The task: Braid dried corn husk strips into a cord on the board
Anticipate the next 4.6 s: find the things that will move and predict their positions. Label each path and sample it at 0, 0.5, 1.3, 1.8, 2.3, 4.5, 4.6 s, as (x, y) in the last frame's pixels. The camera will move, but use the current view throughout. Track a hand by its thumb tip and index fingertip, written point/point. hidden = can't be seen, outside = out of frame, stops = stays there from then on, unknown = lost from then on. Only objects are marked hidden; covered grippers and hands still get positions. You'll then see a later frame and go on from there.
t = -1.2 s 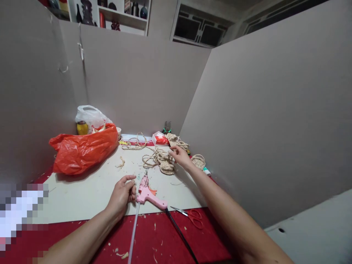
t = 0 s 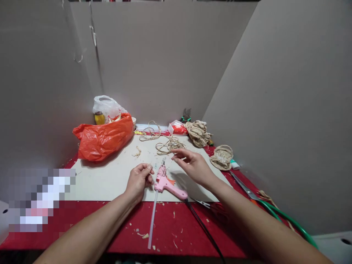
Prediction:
tangled braided husk cord: (170, 145) (165, 146) (151, 136) (173, 110) (154, 137) (215, 137) (215, 137)
right hand: (175, 158)/(170, 153) (174, 152)/(167, 138) (151, 136)/(152, 133) (172, 117)/(170, 115) (157, 141)/(154, 135) (223, 126)/(221, 127) unknown

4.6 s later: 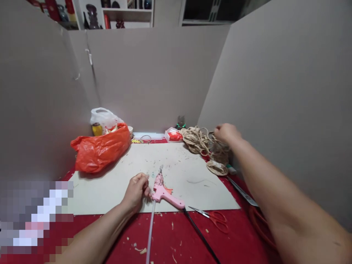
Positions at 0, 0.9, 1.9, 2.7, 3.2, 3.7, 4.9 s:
pink hot glue gun: (163, 193) (161, 191) (210, 189) (267, 198) (273, 192) (242, 179) (242, 191)
thin husk strand: (197, 181) (197, 181) (197, 181) (197, 181) (197, 181) (197, 181) (190, 178)
left hand: (150, 174)/(146, 184) (143, 173)/(141, 171) (152, 176)/(150, 174) (157, 178)/(154, 174) (157, 179)/(154, 175) (160, 181)/(156, 176) (159, 181)/(157, 179)

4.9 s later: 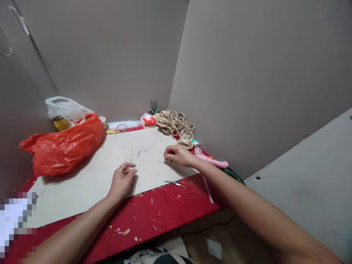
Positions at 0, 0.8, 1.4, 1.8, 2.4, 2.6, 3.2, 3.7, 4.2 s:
red plastic bag of husks: (66, 147) (66, 147) (66, 147) (66, 147) (66, 147) (66, 147) (66, 147) (66, 147) (75, 149)
thin husk strand: (164, 159) (133, 166) (91, 251) outside outside outside outside hidden hidden
left hand: (136, 168)/(135, 166) (135, 161)/(134, 164) (81, 249)/(84, 249) outside outside outside outside (76, 180)/(75, 187) (86, 138)/(80, 139)
right hand: (166, 157)/(166, 159) (134, 150)/(136, 152) (84, 237)/(90, 253) outside outside (80, 260)/outside (90, 239)/(87, 254) (95, 225)/(89, 236) (94, 223)/(79, 224)

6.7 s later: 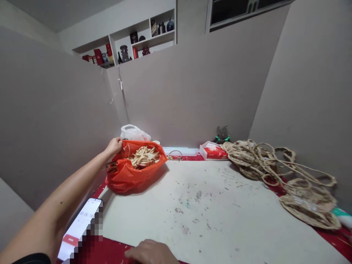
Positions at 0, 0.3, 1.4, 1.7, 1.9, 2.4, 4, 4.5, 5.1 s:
red plastic bag of husks: (136, 167) (136, 167) (139, 174) (139, 172) (139, 168) (135, 167) (136, 162) stops
left hand: (124, 143)/(125, 143) (122, 150)/(120, 151) (118, 168)/(116, 168) (107, 160)/(109, 161) (110, 149)/(112, 151) (106, 163)/(106, 160) (144, 147)/(143, 147) unknown

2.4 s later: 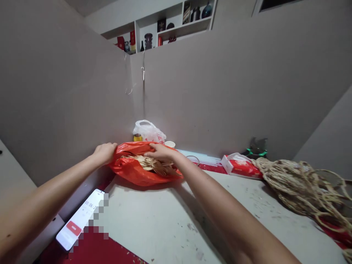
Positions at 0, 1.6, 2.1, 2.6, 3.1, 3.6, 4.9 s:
bunch of dried corn husk strips: hidden hidden hidden (135, 137) (146, 169) (158, 187) (153, 166)
left hand: (116, 156)/(117, 153) (157, 145)/(156, 145) unknown
right hand: (149, 154)/(148, 148) (177, 139)/(176, 144) (174, 149)/(172, 149) (165, 177)/(160, 172) (159, 182)/(155, 194) (154, 188)/(154, 189) (148, 171)/(147, 168)

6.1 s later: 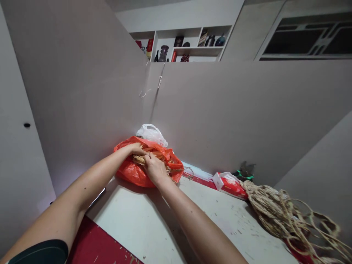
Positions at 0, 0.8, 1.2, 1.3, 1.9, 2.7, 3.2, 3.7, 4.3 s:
red plastic bag of husks: (147, 163) (147, 162) (146, 162) (145, 163) (147, 162) (150, 148) (147, 156) (142, 161) (141, 157)
bunch of dried corn husk strips: (141, 159) (143, 176) (160, 172) (178, 173) (214, 152) (189, 130) (177, 138) (171, 177) (286, 244)
right hand: (144, 163)/(143, 160) (140, 180)/(139, 180) (154, 173)/(155, 177) (170, 163)/(171, 174) (200, 140)/(196, 148) (177, 126)/(180, 128) (168, 136)/(169, 135) (150, 167)/(151, 168) (311, 171)/(243, 171)

